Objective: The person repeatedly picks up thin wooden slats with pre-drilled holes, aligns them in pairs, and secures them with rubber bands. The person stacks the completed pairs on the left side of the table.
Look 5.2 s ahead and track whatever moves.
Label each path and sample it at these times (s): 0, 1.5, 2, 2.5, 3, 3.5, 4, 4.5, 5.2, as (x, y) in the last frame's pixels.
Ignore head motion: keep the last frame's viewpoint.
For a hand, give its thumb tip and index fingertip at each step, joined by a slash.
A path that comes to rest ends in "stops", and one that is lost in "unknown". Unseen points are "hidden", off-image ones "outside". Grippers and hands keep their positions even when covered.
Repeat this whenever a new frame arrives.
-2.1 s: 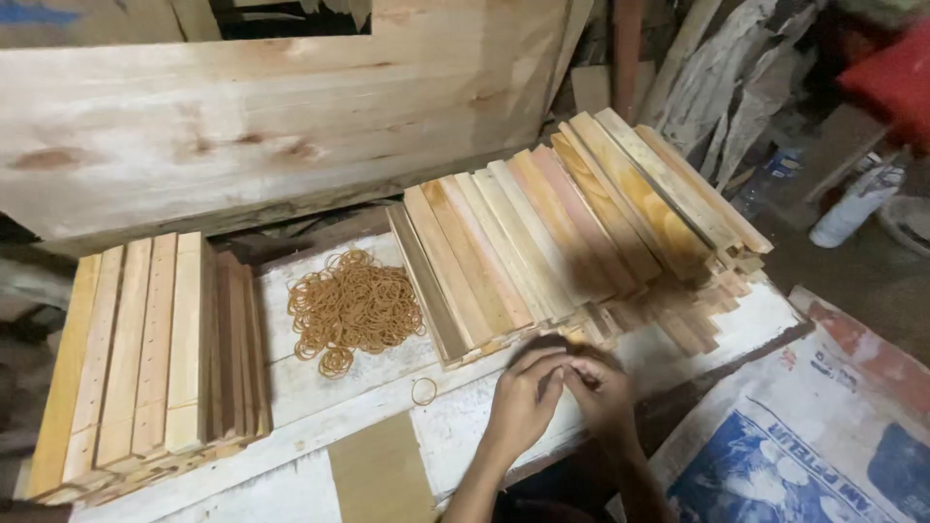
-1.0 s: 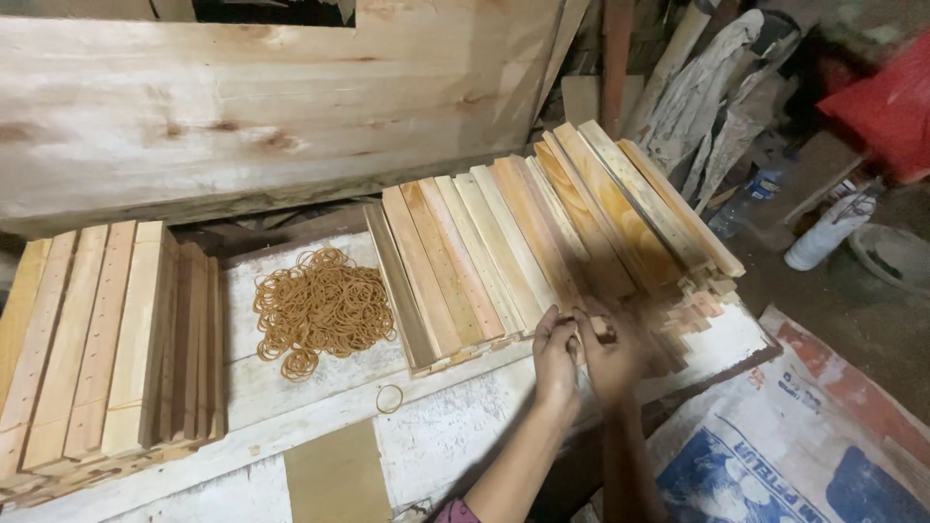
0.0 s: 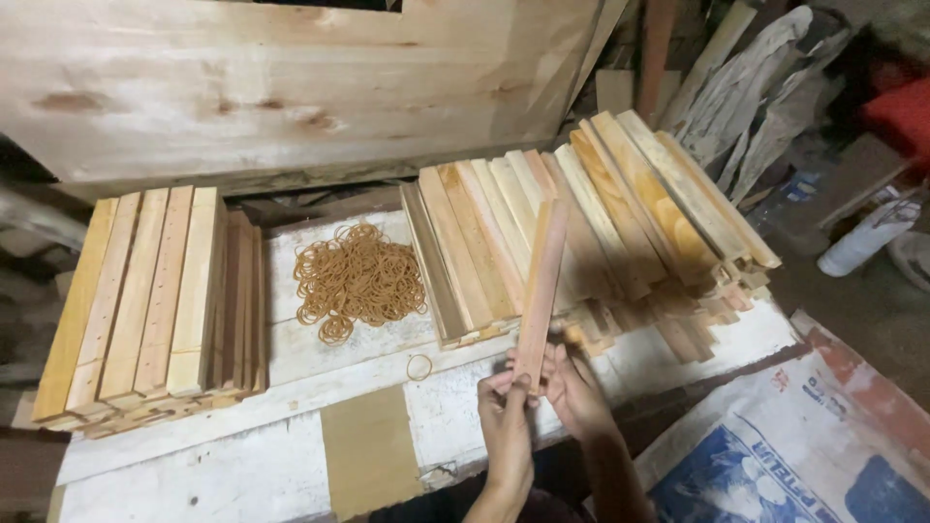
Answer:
pink wooden slat pair: (541, 295) (401, 406) (400, 407) (404, 406) (397, 406) (389, 407) (396, 400) (402, 406) (388, 393)
tan rubber band: (418, 368) (418, 368) (418, 368) (418, 368) (414, 368) (415, 395) (525, 384) (510, 370) (502, 447)
left hand: (523, 380)/(520, 378) (322, 457)/(298, 449) (314, 456)/(297, 449) (313, 456)/(292, 449) (337, 434)/(317, 427) (409, 406)/(405, 378) (494, 399)/(474, 361) (478, 394)/(462, 370) (456, 378)/(440, 355)
right hand: (561, 349)/(522, 345) (533, 402)/(533, 386) (523, 394)/(523, 378) (511, 384)/(519, 373) (415, 379)/(410, 378) (421, 400)/(422, 397) (536, 395)/(548, 398) (505, 376)/(509, 347) (502, 468)/(495, 484)

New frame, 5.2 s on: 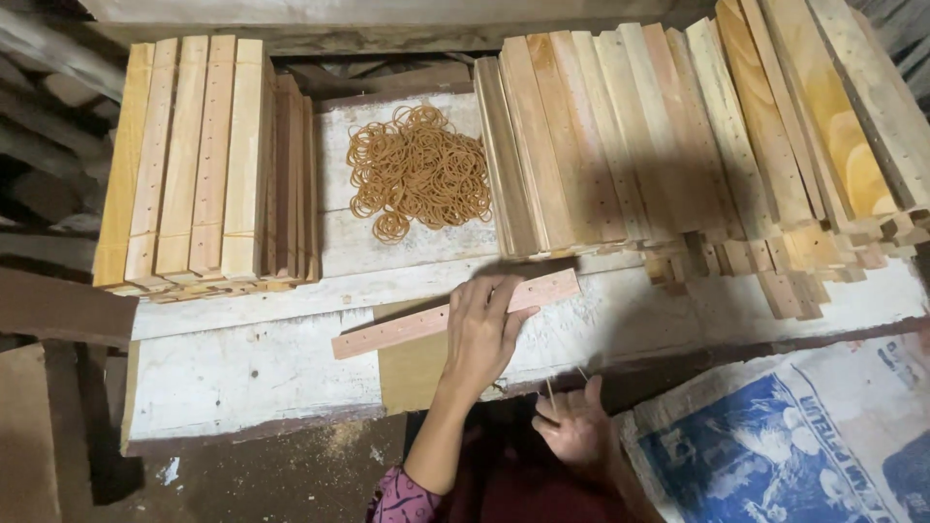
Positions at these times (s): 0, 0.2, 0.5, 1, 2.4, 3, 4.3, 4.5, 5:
pink wooden slat pair: (456, 314) (462, 323) (463, 337) (467, 341) (466, 275) (431, 335) (381, 317) (374, 317) (380, 310)
tan rubber band: (564, 384) (570, 315) (554, 324) (551, 339) (455, 340) hidden (308, 337) (307, 335) (305, 330)
left hand: (534, 311)/(519, 282) (541, 325)/(528, 294) (548, 347)/(540, 316) (549, 361)/(543, 331) (470, 348)/(440, 309) (426, 355)/(439, 323) (474, 310)/(458, 284) (472, 308)/(456, 282) (470, 311)/(458, 276)
right hand: (562, 406)/(549, 418) (603, 338)/(589, 314) (559, 323)/(561, 300) (553, 360)/(550, 324) (485, 362)/(478, 336) (543, 305)/(551, 275) (401, 235)/(392, 236) (397, 230)/(390, 234) (432, 197)/(426, 183)

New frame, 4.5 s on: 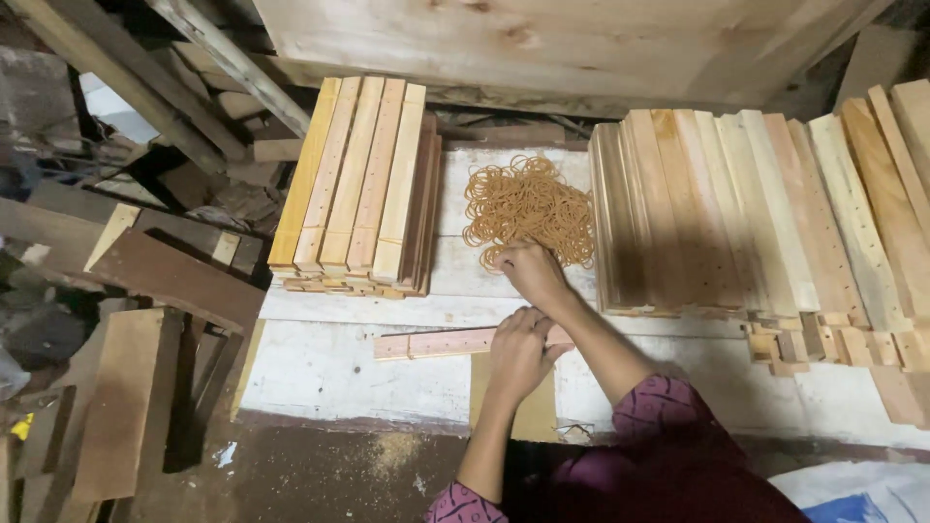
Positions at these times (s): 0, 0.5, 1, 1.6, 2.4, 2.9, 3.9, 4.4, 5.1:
pink wooden slat pair: (474, 341) (480, 335) (482, 350) (482, 333) (485, 355) (485, 366) (440, 207) (440, 200) (441, 213)
tan rubber band: hidden (542, 252) (602, 346) (562, 388) (571, 357) (569, 384) hidden hidden hidden
left hand: (569, 350)/(555, 322) (565, 352)/(559, 318) (571, 372)/(563, 340) (570, 333)/(561, 306) (576, 384)/(571, 351) (560, 407)/(559, 370) (450, 250)/(457, 247) (444, 243)/(450, 238) (477, 164)/(475, 149)
right hand: (502, 266)/(496, 268) (547, 241)/(541, 229) (593, 355)/(596, 316) (569, 415)/(560, 432) (586, 360)/(584, 339) (577, 403)/(564, 374) (458, 266)/(457, 249) (467, 266)/(465, 263) (485, 145)/(481, 136)

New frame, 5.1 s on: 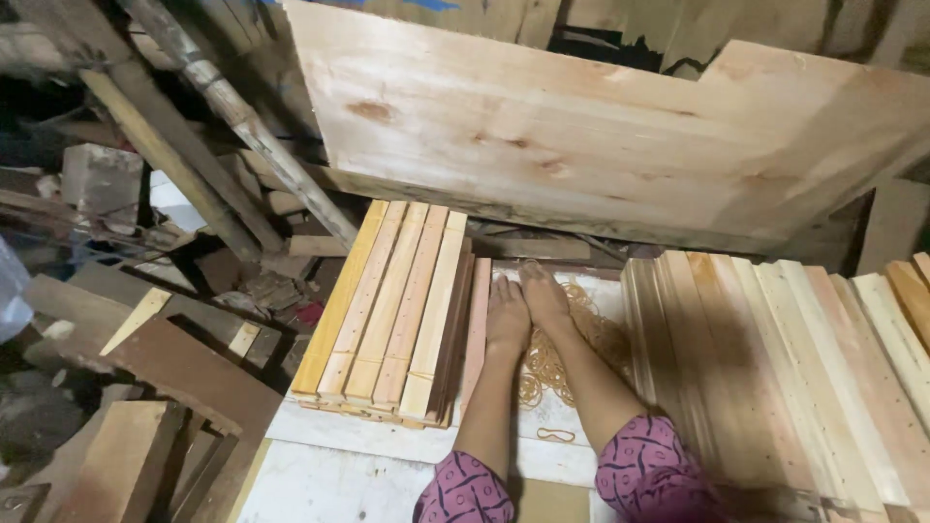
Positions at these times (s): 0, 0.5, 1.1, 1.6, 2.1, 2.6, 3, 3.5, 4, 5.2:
pile of rubber bands: (567, 341) (563, 349) (563, 377) (564, 380) (559, 380) (575, 378) stops
left hand: (514, 302)/(512, 287) (528, 324)/(529, 318) (553, 362)/(550, 344) (511, 359)/(513, 340) (536, 386)/(539, 349) (570, 406)/(563, 364) (859, 522)/(894, 504) outside outside outside/(445, 507)
right hand: (522, 283)/(518, 273) (538, 313)/(538, 317) (588, 336)/(592, 339) (569, 313)/(572, 295) (555, 351)/(556, 347) (612, 394)/(611, 368) outside outside outside outside/(715, 522)

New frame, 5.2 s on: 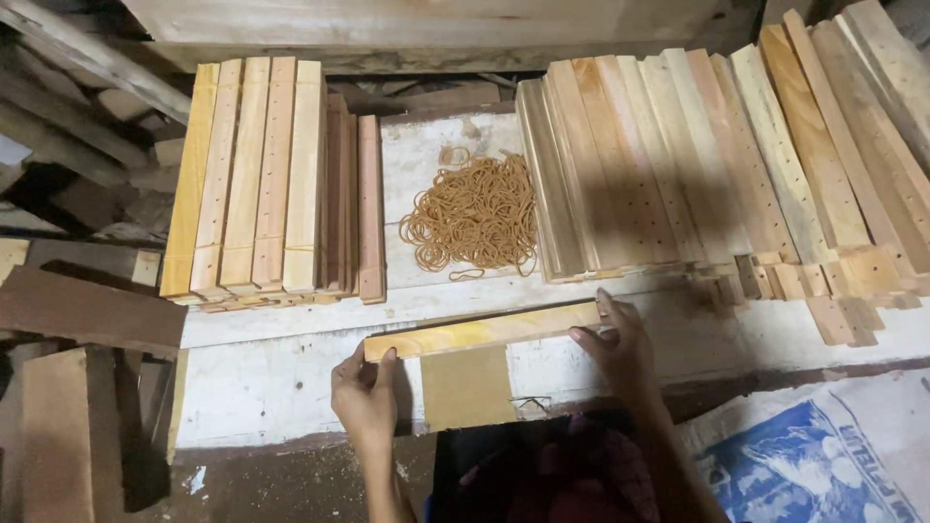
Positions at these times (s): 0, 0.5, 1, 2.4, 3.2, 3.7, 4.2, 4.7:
yellow-grained wooden slat pair: (484, 331) (486, 332) (483, 328) (484, 334) (483, 340) (485, 333) (489, 338) (496, 350)
tan rubber band: (466, 273) (466, 273) (462, 271) (566, 354) (597, 323) (569, 318) (580, 323) (590, 346)
left hand: (393, 357)/(364, 350) (397, 357)/(366, 348) (427, 328)/(406, 314) (562, 354)/(559, 332) (550, 348)/(537, 318) (554, 343)/(536, 312) (559, 345)/(543, 315) (563, 370)/(553, 336)
right hand: (577, 336)/(602, 297) (587, 337)/(592, 298) (483, 289)/(476, 288) (588, 352)/(591, 335) (585, 349)/(588, 299) (560, 353)/(567, 320) (623, 343)/(627, 341) (594, 337)/(592, 324)

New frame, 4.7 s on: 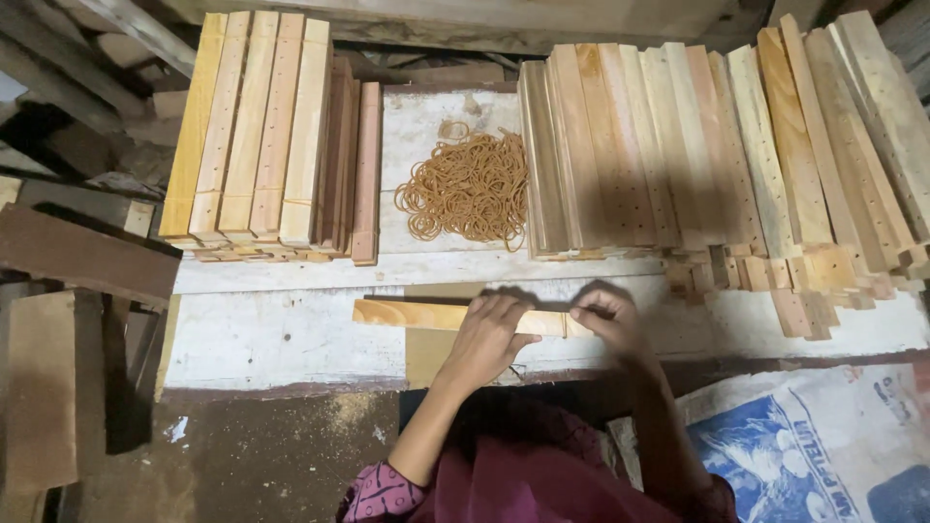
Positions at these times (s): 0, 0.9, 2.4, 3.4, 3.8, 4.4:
yellow-grained wooden slat pair: (475, 318) (467, 317) (431, 306) stops
tan rubber band: (565, 324) (554, 321) (342, 328) (346, 322) (337, 324) (326, 330)
tan rubber band: hidden hidden hidden (492, 235) (545, 278) (513, 331)
left hand: (536, 340)/(531, 308) (532, 335)/(526, 300) (413, 328)/(416, 298) (490, 315)/(483, 282) stops
right hand: (570, 314)/(569, 302) (550, 340)/(549, 310) (542, 297)/(550, 268) (483, 238)/(497, 238) (549, 274)/(556, 267) (502, 351)/(493, 335)

